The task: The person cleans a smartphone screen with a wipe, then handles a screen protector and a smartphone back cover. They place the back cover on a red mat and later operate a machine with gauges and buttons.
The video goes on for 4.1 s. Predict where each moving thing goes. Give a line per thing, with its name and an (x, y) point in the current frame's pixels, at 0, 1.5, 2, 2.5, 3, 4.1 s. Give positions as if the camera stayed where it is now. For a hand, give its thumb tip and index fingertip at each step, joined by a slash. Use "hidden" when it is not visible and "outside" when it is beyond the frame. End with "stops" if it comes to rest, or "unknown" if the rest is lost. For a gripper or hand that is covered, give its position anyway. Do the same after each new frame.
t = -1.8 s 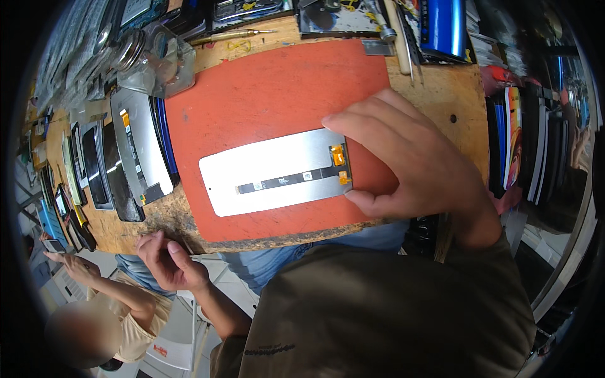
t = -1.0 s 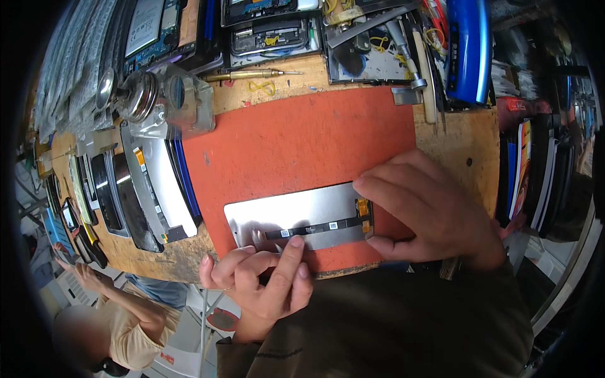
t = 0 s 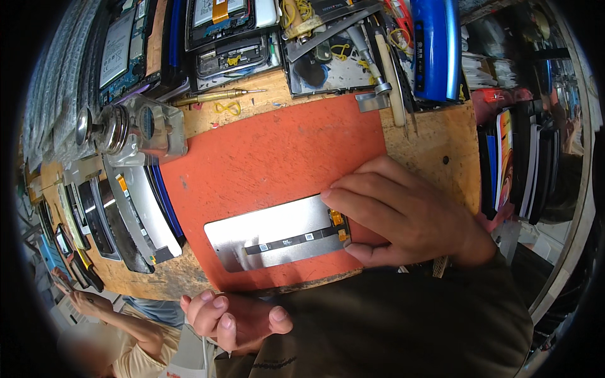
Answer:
smartphone screen with silver back and flex cable: (277, 233) (314, 269) (318, 372) (279, 363) hidden hidden
left hand: (274, 309)/(223, 319) (283, 275)/(276, 224) (295, 336)/(240, 345) (265, 342)/(306, 355) unknown
right hand: (354, 248)/(330, 195) (388, 159)/(394, 142) (353, 330)/(318, 306) (312, 319)/(262, 287) unknown

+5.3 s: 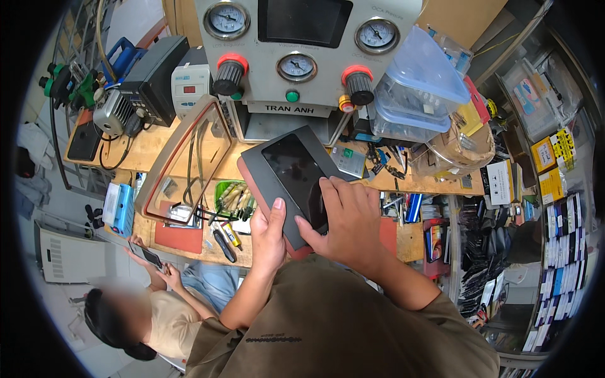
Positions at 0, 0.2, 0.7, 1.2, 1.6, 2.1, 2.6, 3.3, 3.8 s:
smartphone screen with silver back and flex cable: (298, 180) (299, 165) (281, 140) (278, 129) (279, 133) (290, 123) (290, 123) hidden hidden
black and red rubber pad: (286, 189) (290, 177) (283, 152) (282, 140) (284, 140) (283, 129) stops
transparent machine door with red seal: (184, 163) (184, 163) (184, 163) (184, 163) (184, 163) (187, 156) (219, 166) stops
left hand: (276, 198)/(288, 191) (277, 182)/(290, 176) (240, 157)/(250, 150) (260, 165)/(252, 148) (270, 159)/(270, 151) (155, 199)/(151, 180) (236, 210)/(223, 195) (226, 205)/(211, 190) (225, 203)/(209, 187)
right hand: (306, 221)/(326, 181) (303, 220)/(328, 176) (308, 187)/(325, 155) (313, 160)/(323, 136) (316, 153)/(320, 132) (284, 204)/(271, 169) (316, 285)/(267, 273) (259, 188)/(255, 137) unknown

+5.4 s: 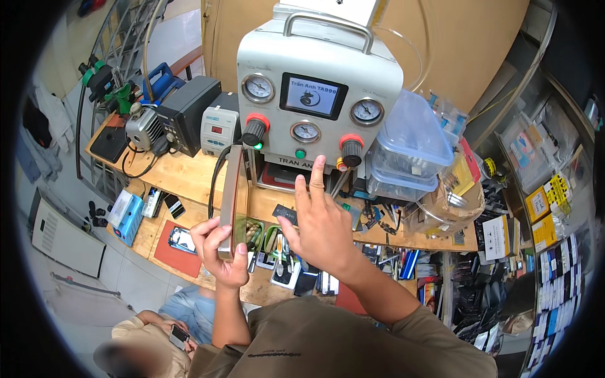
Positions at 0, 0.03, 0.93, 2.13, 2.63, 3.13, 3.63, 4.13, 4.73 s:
transparent machine door with red seal: (234, 202) (234, 202) (242, 197) (240, 198) (240, 199) (254, 194) (291, 170) (281, 175) (289, 174)
left hand: (245, 243)/(226, 227) (244, 243)/(225, 227) (256, 239)/(239, 222) (255, 240)/(237, 223) (258, 242)/(238, 225) (277, 220)/(261, 207) (317, 156)/(283, 157) (301, 166)/(283, 161) (332, 368)/(334, 345)
right hand: (285, 220)/(306, 179) (283, 221)/(305, 180) (278, 230)/(299, 186) (268, 177)/(288, 127) (275, 208)/(291, 169) (342, 296)/(356, 281) (389, 299)/(397, 288) (470, 221)/(473, 220) (463, 219)/(469, 215)

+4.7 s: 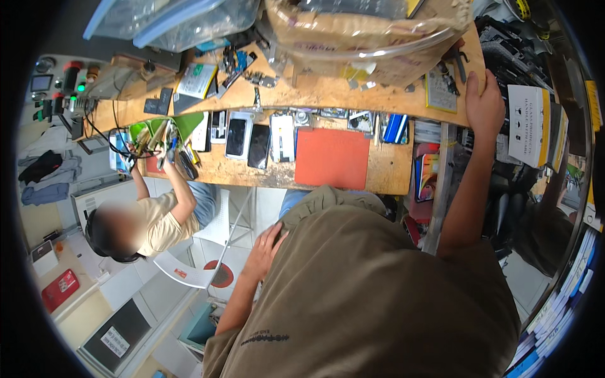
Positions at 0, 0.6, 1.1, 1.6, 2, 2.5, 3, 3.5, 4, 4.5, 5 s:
left hand: (285, 258)/(285, 231) (248, 243)/(260, 223) (239, 224)/(233, 224) (262, 240)/(279, 216) (256, 235)/(274, 208) (256, 229)/(274, 204) (257, 233)/(276, 207) (259, 235)/(278, 211) (259, 239)/(276, 217) (262, 242)/(276, 221) (259, 244)/(274, 226)
right hand: (473, 73)/(486, 70) (481, 70)/(496, 76) (488, 73)/(493, 88) (486, 75)/(488, 91) (487, 74)/(488, 89) (489, 72)/(490, 90) (488, 72)/(489, 89) (488, 73)/(489, 91) (488, 75)/(490, 91) (488, 74)/(489, 88) (491, 74)/(495, 85)

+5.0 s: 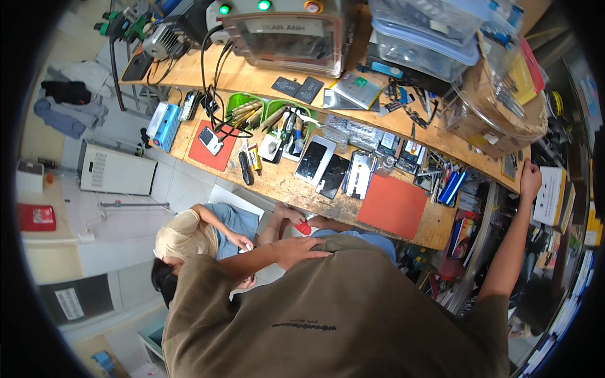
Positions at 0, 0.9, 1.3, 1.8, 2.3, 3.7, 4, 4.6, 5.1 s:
left hand: (305, 271)/(329, 256) (298, 274)/(324, 258) (302, 271)/(327, 255) (301, 268)/(320, 252) (303, 239)/(313, 221) (376, 163)/(380, 153) (374, 166)/(378, 158) (343, 185)/(339, 181) (351, 194)/(340, 183)

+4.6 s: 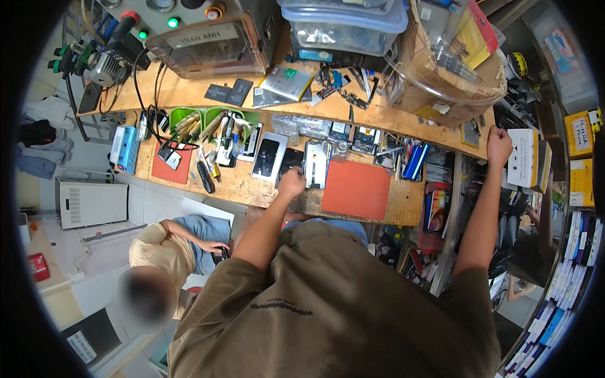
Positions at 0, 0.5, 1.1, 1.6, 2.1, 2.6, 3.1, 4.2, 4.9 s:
left hand: (303, 177)/(299, 173) (313, 185)/(300, 175) (297, 188)/(283, 174) (298, 190)/(283, 173) (298, 190)/(284, 174) (299, 188)/(287, 175) (304, 184)/(293, 172) (178, 125)/(188, 126) (293, 178)/(295, 191)

